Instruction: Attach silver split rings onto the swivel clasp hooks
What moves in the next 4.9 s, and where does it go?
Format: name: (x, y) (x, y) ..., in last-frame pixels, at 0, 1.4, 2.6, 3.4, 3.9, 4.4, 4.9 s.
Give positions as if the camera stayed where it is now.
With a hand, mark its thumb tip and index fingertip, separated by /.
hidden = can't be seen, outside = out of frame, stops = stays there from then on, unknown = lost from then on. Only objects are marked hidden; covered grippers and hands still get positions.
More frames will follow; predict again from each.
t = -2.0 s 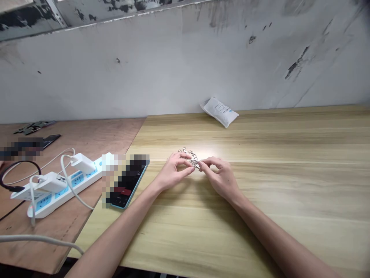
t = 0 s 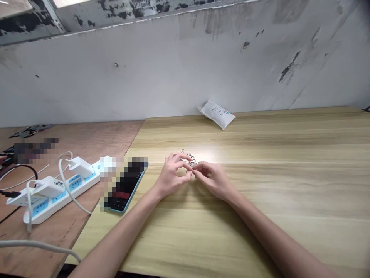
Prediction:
silver swivel clasp: (194, 171) (194, 169) (193, 167) (195, 171) (197, 176) stops
silver split ring: (192, 171) (191, 173) (189, 169) (181, 172) (183, 177) stops
silver swivel clasp: hidden hidden hidden hidden hidden (176, 164) (190, 167)
left hand: (191, 172)/(192, 175) (192, 177)/(191, 179) (187, 168)/(187, 172) (180, 171)/(180, 174) (174, 169)/(173, 168) (176, 167)/(175, 169) (189, 167)/(188, 172)
right hand: (194, 171)/(192, 174) (195, 173)/(196, 177) (197, 165)/(195, 170) (198, 171)/(195, 173) (200, 175)/(198, 178) (200, 174)/(198, 177) (192, 174)/(190, 169)

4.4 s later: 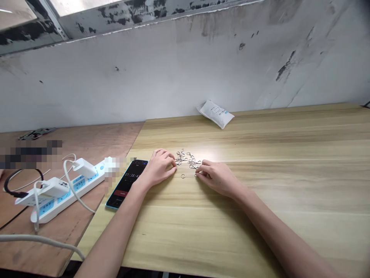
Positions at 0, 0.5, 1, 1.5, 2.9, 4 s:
silver swivel clasp: (176, 164) (190, 166) (193, 167) (196, 169) (193, 166) (195, 172)
left hand: (176, 167)/(175, 168) (188, 166)/(188, 171) (192, 166)/(192, 168) (193, 172)/(199, 172) (187, 166)/(189, 168) (184, 176)/(185, 176)
right hand: (199, 173)/(198, 176) (192, 173)/(189, 168) (196, 170)/(198, 177) (199, 171)/(206, 179) (197, 167)/(196, 171) (196, 170)/(196, 169)

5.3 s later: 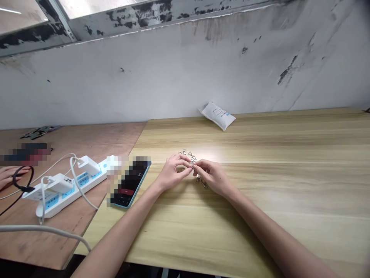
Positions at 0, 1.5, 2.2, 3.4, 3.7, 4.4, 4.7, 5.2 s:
right hand: (194, 167)/(191, 170) (194, 166)/(191, 166) (197, 167)/(193, 169) (199, 168)/(192, 168) (197, 167)/(192, 168) (199, 161)/(197, 159) (196, 167)/(192, 161) (195, 170)/(195, 175)

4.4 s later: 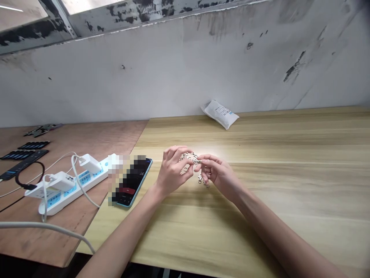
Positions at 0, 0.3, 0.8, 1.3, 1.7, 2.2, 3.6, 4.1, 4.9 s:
silver swivel clasp: (197, 163) (196, 165) (195, 166) (197, 177) hidden hidden hidden hidden hidden
left hand: (192, 164)/(193, 165) (191, 165)/(193, 167) (189, 164)/(190, 166) (177, 170)/(177, 172) (183, 160)/(184, 158) (184, 164)/(185, 163) (186, 169)/(185, 170) (187, 168)/(187, 169) (197, 168)/(197, 167)
right hand: (202, 160)/(199, 159) (198, 167)/(194, 160) (197, 170)/(198, 175) (201, 176)/(199, 179) (199, 177)/(200, 182) (200, 172)/(201, 180) (203, 167)/(202, 166) (203, 165)/(204, 169) (197, 162)/(196, 163)

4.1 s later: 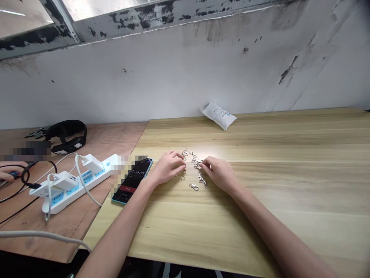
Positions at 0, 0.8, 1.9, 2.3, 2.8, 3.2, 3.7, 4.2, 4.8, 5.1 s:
silver swivel clasp: (199, 165) (196, 164) (195, 165) (195, 164) (192, 167) (193, 167) (191, 170) (191, 179) hidden hidden
left hand: (186, 167)/(186, 168) (196, 167)/(196, 166) (193, 166)/(194, 167) (194, 167)/(196, 167) (191, 164)/(191, 165) (190, 163)/(191, 164) (189, 167)/(189, 169) (181, 172)/(185, 171) (184, 163)/(186, 159) (185, 163)/(187, 161)
right hand: (202, 164)/(203, 168) (196, 161)/(195, 163) (196, 165)/(194, 167) (199, 165)/(195, 166) (194, 172)/(192, 172) (194, 168)/(196, 174) (195, 170)/(190, 173) (191, 189)/(191, 182) (198, 175)/(197, 178) (198, 175)/(197, 179)

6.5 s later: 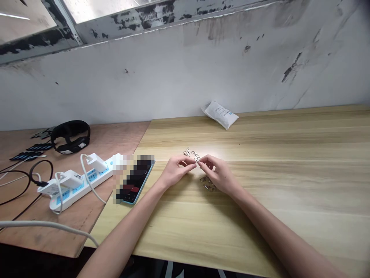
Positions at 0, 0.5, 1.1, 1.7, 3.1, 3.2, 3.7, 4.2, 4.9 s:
silver swivel clasp: (197, 163) (198, 165) (198, 165) (197, 164) (192, 166) (195, 167) (193, 172) hidden hidden
left hand: (197, 166)/(198, 164) (198, 169)/(201, 170) (199, 168)/(201, 169) (198, 166)/(201, 168) (192, 163)/(192, 165) (191, 162)/(192, 164) (186, 159)/(188, 161) (183, 160)/(184, 160) (189, 153)/(190, 154)
right hand: (199, 163)/(198, 167) (200, 165)/(200, 168) (200, 165)/(200, 168) (199, 165)/(198, 167) (197, 170)/(191, 172) (196, 170)/(194, 170) (196, 171)/(193, 174) (199, 172)/(200, 175) (201, 166)/(200, 168)

